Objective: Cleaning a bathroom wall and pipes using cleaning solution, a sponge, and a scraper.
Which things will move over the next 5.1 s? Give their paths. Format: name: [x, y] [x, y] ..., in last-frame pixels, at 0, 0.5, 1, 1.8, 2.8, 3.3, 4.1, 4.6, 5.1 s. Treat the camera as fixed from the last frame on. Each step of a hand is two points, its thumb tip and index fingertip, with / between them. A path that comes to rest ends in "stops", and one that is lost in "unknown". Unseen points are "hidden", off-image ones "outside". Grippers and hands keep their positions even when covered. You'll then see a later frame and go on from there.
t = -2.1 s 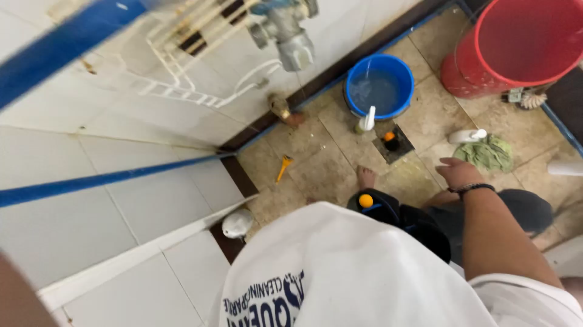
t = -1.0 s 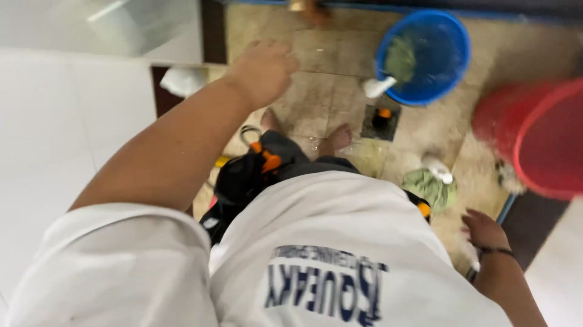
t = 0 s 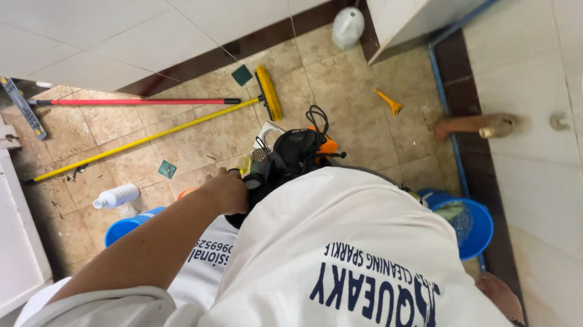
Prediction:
flat mustard-yellow sandpaper piece: hidden hidden hidden hidden [211, 188] [204, 191] hidden hidden [305, 317]
left hand: [245, 209]/[242, 197] [242, 199]/[242, 192] [236, 218]/[232, 213] [216, 231]/[213, 229] [190, 180]/[183, 184] [203, 167]/[197, 162] [227, 162]/[228, 157] [353, 77]/[356, 70] [451, 133]/[452, 126]
right hand: [480, 292]/[477, 280] [498, 246]/[494, 235] [489, 210]/[478, 196] [485, 183]/[476, 168] [482, 205]/[475, 191] [494, 243]/[493, 232] [499, 272]/[499, 271] [460, 321]/[459, 321] outside/[358, 326]

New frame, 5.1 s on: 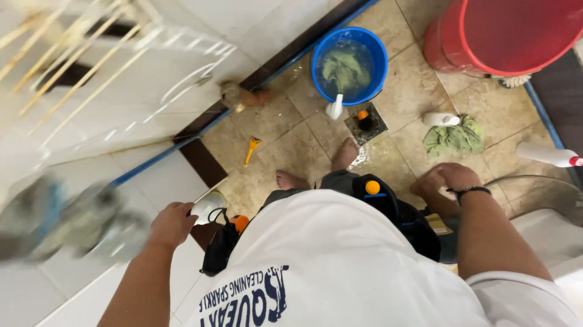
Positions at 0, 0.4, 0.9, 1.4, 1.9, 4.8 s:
left hand: [195, 218]/[191, 208] [285, 150]/[282, 141] [337, 125]/[333, 125] [353, 122]/[339, 120] [344, 123]/[337, 123] [251, 313]/[245, 307]
right hand: [445, 179]/[437, 172] [427, 147]/[429, 142] [418, 154]/[417, 150] [392, 164]/[388, 162] [386, 151]/[384, 145] unknown

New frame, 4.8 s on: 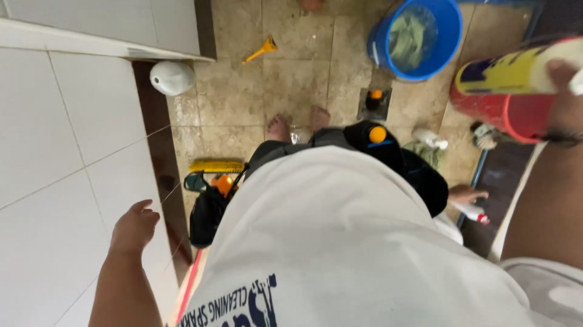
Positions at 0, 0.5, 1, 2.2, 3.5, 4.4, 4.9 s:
spray bottle of yellow solution with white trigger: hidden [378, 80] [288, 58] [183, 128] [287, 93] [225, 155] [500, 161]
dark green scouring pad: hidden [70, 207] [70, 207] [70, 207] [119, 221] [154, 193] [277, 94]
left hand: [153, 215]/[146, 202] [133, 265]/[121, 258] [154, 275]/[146, 270] [166, 206]/[160, 206] [152, 195]/[145, 200] [168, 193]/[161, 191] [261, 104]/[256, 95]

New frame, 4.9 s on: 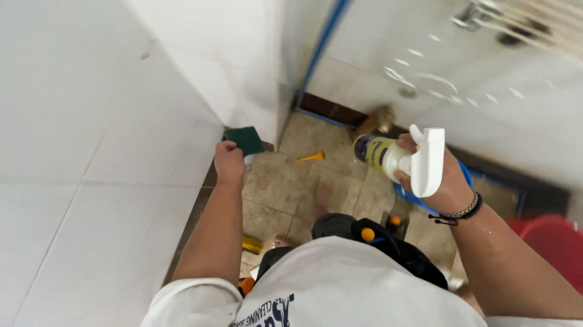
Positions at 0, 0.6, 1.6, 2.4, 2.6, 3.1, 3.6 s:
light green cloth: [460, 196] [460, 196] [460, 196] [408, 193] [406, 182] outside outside
spray bottle of yellow solution with white trigger: [387, 158] [578, 294] [522, 263] [457, 268] [448, 263] hidden hidden
dark green scouring pad: [245, 141] [416, 166] [474, 192] [440, 164] [431, 158] [409, 140] [293, 131]
left hand: [239, 154]/[236, 148] [399, 162]/[400, 157] [455, 200]/[457, 187] [409, 197]/[406, 192] [415, 192]/[411, 188] [410, 131]/[403, 131] [296, 133]/[284, 129]
right hand: [397, 179]/[401, 146] [566, 303]/outside [519, 273]/[533, 267] [464, 277]/[472, 275] [456, 278]/[465, 272] unknown

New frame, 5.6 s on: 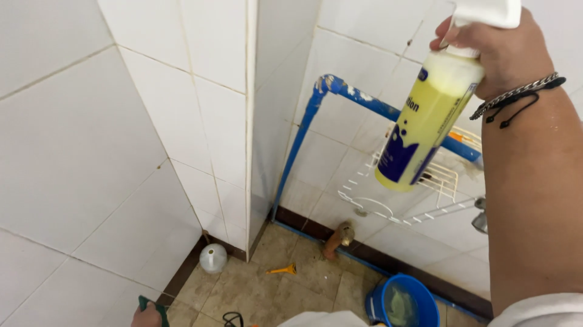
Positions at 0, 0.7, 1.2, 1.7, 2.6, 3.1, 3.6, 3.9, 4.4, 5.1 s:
spray bottle of yellow solution with white trigger: [430, 114] [487, 118] [556, 134] [581, 173] [506, 154] [530, 149] [503, 290] [361, 249] [327, 191] [325, 163]
dark green scouring pad: [153, 309] [173, 294] [194, 276] [197, 278] [173, 306] [164, 302] [140, 283] [162, 263] [125, 295] [111, 299]
left hand: [148, 309]/[148, 309] [170, 286]/[169, 287] [192, 268]/[191, 270] [195, 270]/[190, 274] [174, 303]/[163, 310] [165, 302]/[156, 306] [145, 287]/[137, 285] [161, 268]/[158, 261] [127, 299]/[125, 291] [112, 303]/[109, 297]
right hand: [457, 36]/[455, 15] [510, 59]/[494, 57] [568, 80]/[563, 67] outside [507, 115]/[503, 73] [524, 106]/[505, 90] [470, 258]/[484, 232] [371, 226]/[397, 191] [337, 157]/[358, 129] [334, 141]/[348, 117]

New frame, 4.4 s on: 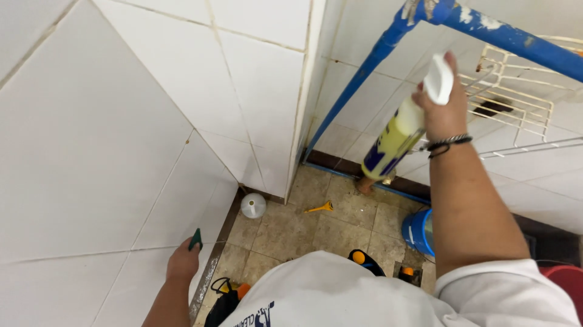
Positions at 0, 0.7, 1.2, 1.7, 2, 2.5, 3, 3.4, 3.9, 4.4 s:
spray bottle of yellow solution with white trigger: [398, 136] [400, 105] [383, 131] [380, 82] [368, 132] [392, 149] [412, 132] [409, 141] [426, 162] [490, 147]
dark green scouring pad: [195, 240] [184, 244] [186, 254] [209, 248] [198, 247] [267, 195] [299, 189] [277, 197] [277, 189] [338, 182]
left hand: [198, 244]/[193, 237] [186, 248]/[181, 242] [190, 256]/[182, 252] [214, 252]/[205, 247] [202, 250]/[193, 245] [267, 205]/[265, 190] [299, 195]/[299, 181] [281, 201]/[280, 188] [279, 194]/[278, 180] [341, 188]/[337, 175]
right hand: [414, 95]/[444, 55] [412, 75]/[437, 41] [382, 101]/[404, 56] [388, 33]/outside [364, 96]/[379, 54] [390, 115]/[413, 76] [418, 94]/[462, 53] [413, 102]/[451, 65] [435, 134]/[474, 101] [497, 116]/[540, 81]

